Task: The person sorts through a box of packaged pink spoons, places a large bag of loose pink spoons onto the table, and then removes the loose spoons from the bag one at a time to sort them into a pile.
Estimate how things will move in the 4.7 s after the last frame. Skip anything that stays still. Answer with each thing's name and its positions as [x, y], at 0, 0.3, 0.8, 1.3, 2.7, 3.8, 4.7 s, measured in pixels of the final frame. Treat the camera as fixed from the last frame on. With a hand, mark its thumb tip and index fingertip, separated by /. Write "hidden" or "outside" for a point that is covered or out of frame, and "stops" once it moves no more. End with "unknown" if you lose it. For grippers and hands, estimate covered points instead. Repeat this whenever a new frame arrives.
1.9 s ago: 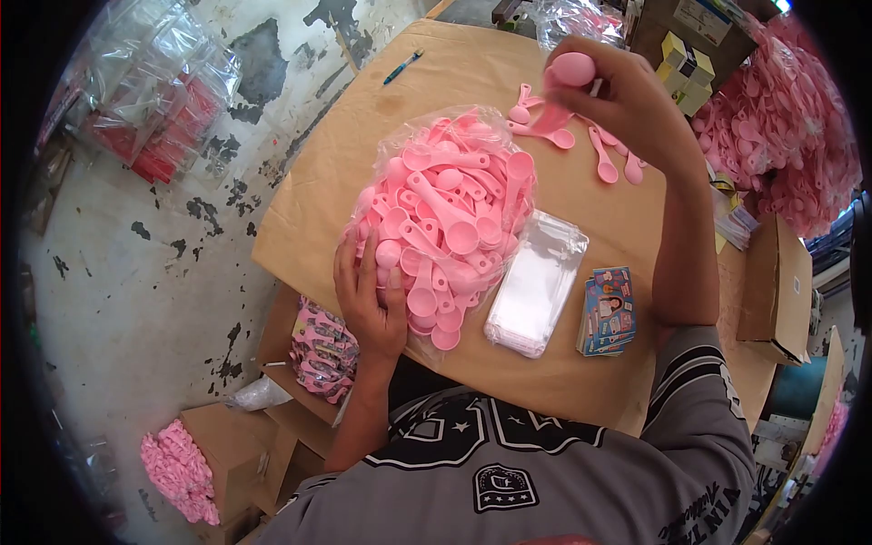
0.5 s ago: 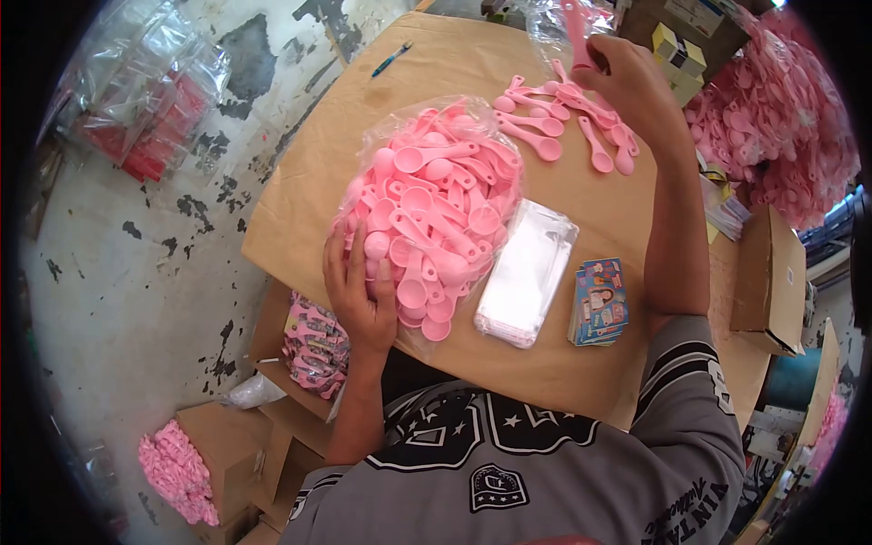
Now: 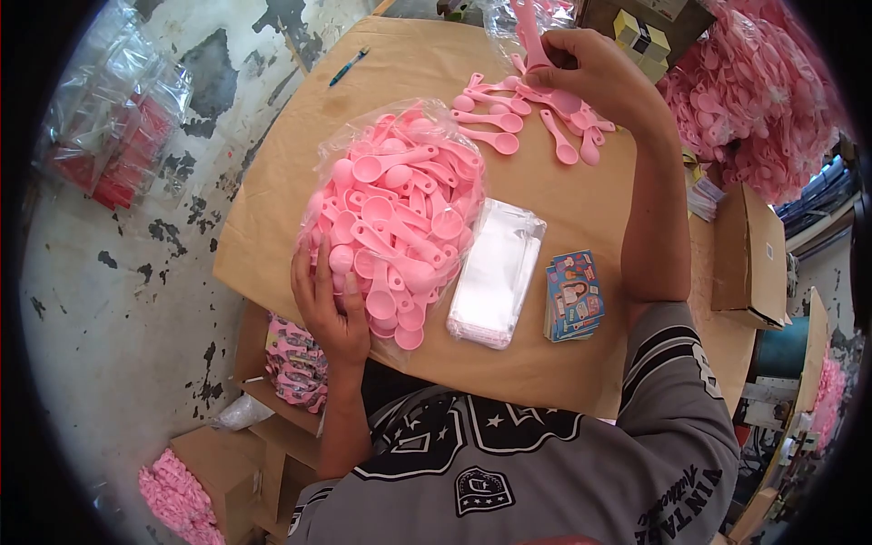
pink plastic spoon: hidden hidden hidden hidden hidden [405, 177] [391, 193]
right hand: [533, 75]/[563, 70] [534, 80]/[564, 74] [533, 81]/[555, 72] [531, 81]/[552, 73] [446, 161]/[438, 143] [441, 180]/[422, 158] [413, 195]/[414, 167]

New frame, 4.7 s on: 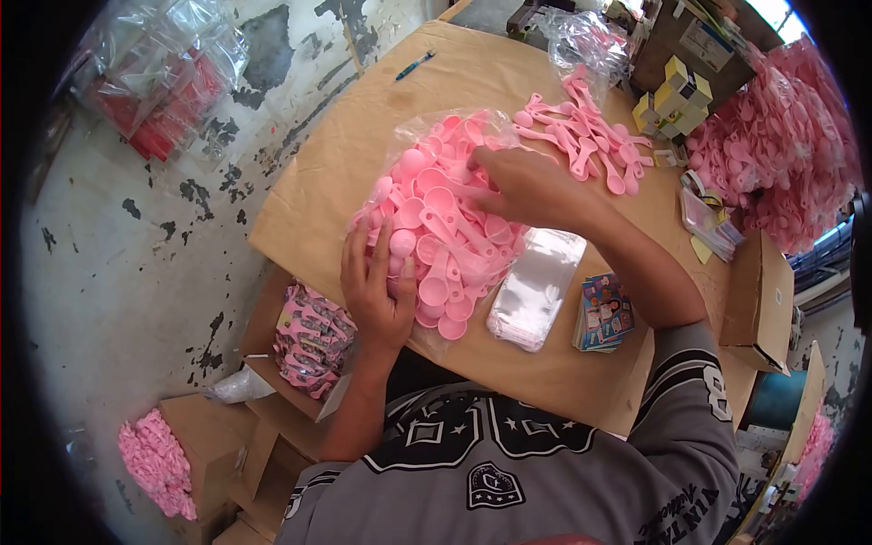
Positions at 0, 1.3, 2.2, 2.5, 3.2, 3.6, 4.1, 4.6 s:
pink plastic spoon: [455, 189] [571, 110] hidden hidden hidden hidden hidden hidden
pink plastic spoon: hidden [482, 225] [512, 228] [570, 174] hidden hidden hidden hidden
pink plastic spoon: hidden hidden hidden hidden [462, 207] [533, 186] hidden hidden
right hand: [477, 195]/[479, 170] [591, 132]/[596, 116] [540, 226]/[529, 199] [587, 173]/[581, 153] [471, 224]/[471, 206] [522, 158]/[522, 157] [508, 173]/[504, 154] [496, 182]/[476, 167]

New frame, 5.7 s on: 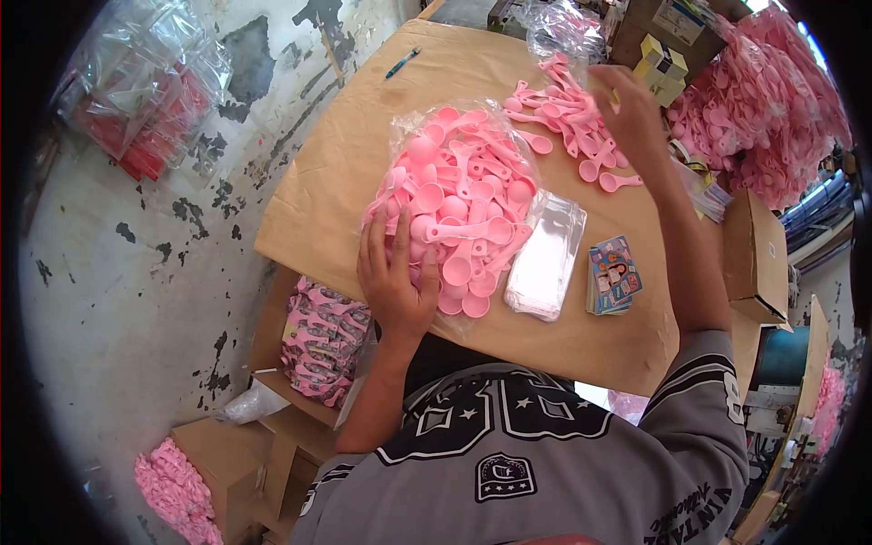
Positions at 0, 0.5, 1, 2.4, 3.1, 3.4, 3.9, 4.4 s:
pink plastic spoon: hidden [485, 147] [492, 130] hidden hidden hidden hidden hidden
pink plastic spoon: hidden hidden hidden hidden hidden hidden [460, 202] [481, 175]
left hand: [432, 251]/[407, 208] [445, 268]/[396, 217] [449, 265]/[410, 216] [446, 263]/[411, 216] [446, 263]/[411, 215] [447, 266]/[395, 215] stops
right hand: [595, 80]/[596, 65] [496, 158]/[501, 142] [512, 147]/[511, 143] [502, 155]/[495, 143] [509, 154]/[507, 145] [464, 211]/[462, 181] [461, 220]/[462, 190] [480, 172]/[491, 151]

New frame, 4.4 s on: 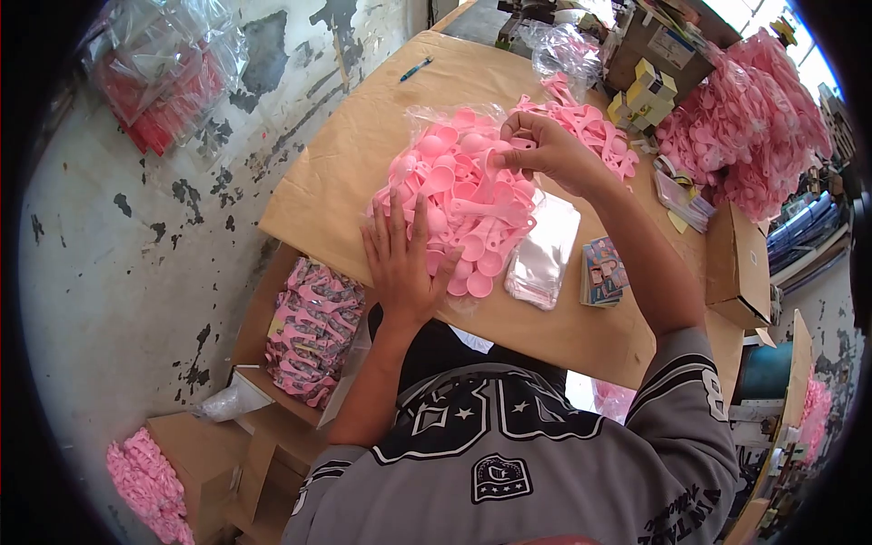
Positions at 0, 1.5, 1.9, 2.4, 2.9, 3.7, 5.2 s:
pink plastic spoon: hidden hidden hidden hidden [474, 197] [529, 144] hidden
right hand: [492, 162]/[502, 146] [498, 206]/[490, 179] [495, 227]/[493, 209] [579, 99]/[584, 86] [488, 207]/[475, 188] [555, 134]/[534, 127] [503, 140]/[507, 141]

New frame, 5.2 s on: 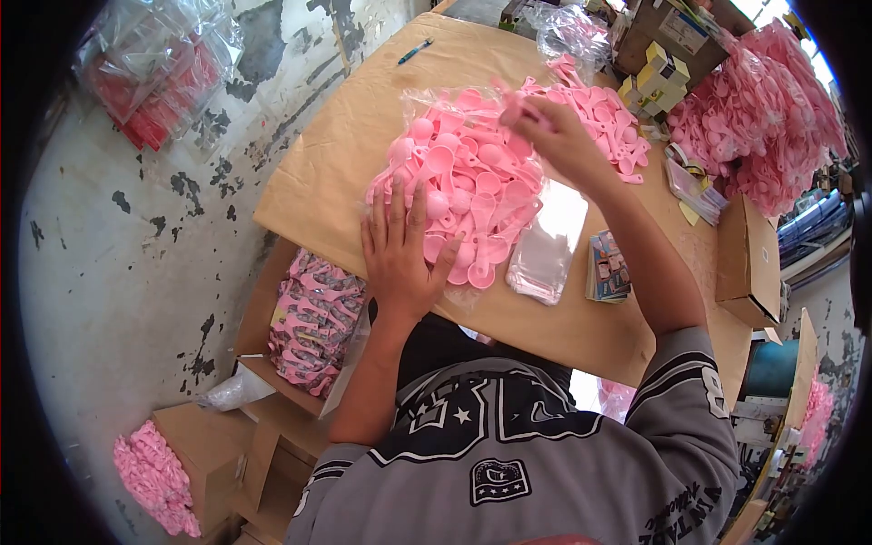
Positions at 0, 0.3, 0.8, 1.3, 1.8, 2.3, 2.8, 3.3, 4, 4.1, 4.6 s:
pink plastic spoon: [444, 174] [444, 174] [446, 160] [482, 129] hidden hidden hidden hidden hidden hidden hidden
pink plastic spoon: hidden hidden hidden hidden hidden [492, 158] [549, 157] hidden hidden hidden hidden
pink plastic spoon: hidden hidden hidden hidden hidden hidden hidden hidden [497, 138] [499, 133] [554, 109]
right hand: [505, 124]/[510, 125] [599, 100]/[614, 79] [434, 171]/[437, 137] [506, 120]/[504, 114] [516, 156]/[516, 139] [489, 181]/[490, 148] [524, 148]/[520, 143] [587, 105]/[591, 81] [504, 157]/[510, 141] [510, 151]/[513, 137] [595, 108]/[587, 110]

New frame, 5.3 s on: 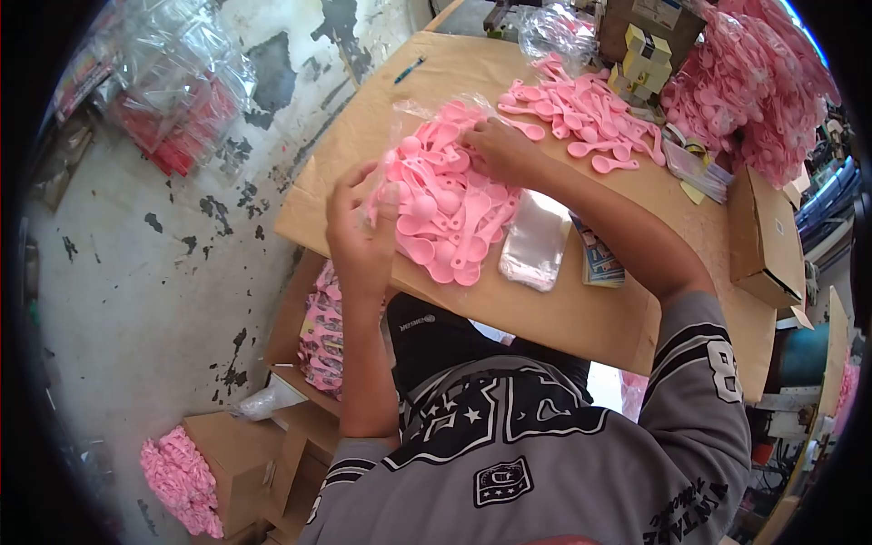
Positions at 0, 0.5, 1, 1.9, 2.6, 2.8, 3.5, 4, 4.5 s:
pink plastic spoon: [461, 144] [553, 88] hidden hidden hidden hidden hidden hidden hidden
pink plastic spoon: hidden hidden hidden hidden hidden [482, 156] [496, 109] hidden hidden
left hand: [394, 189]/[371, 167] [428, 208]/[403, 175] [429, 210]/[412, 177] stops
right hand: [471, 161]/[460, 146] [569, 83]/[565, 73] [491, 173]/[470, 155] [563, 90]/[562, 70] [504, 150]/[472, 146] [491, 150]/[468, 147] [491, 112]/[483, 109] [513, 116]/[499, 104] [474, 155]/[449, 147]

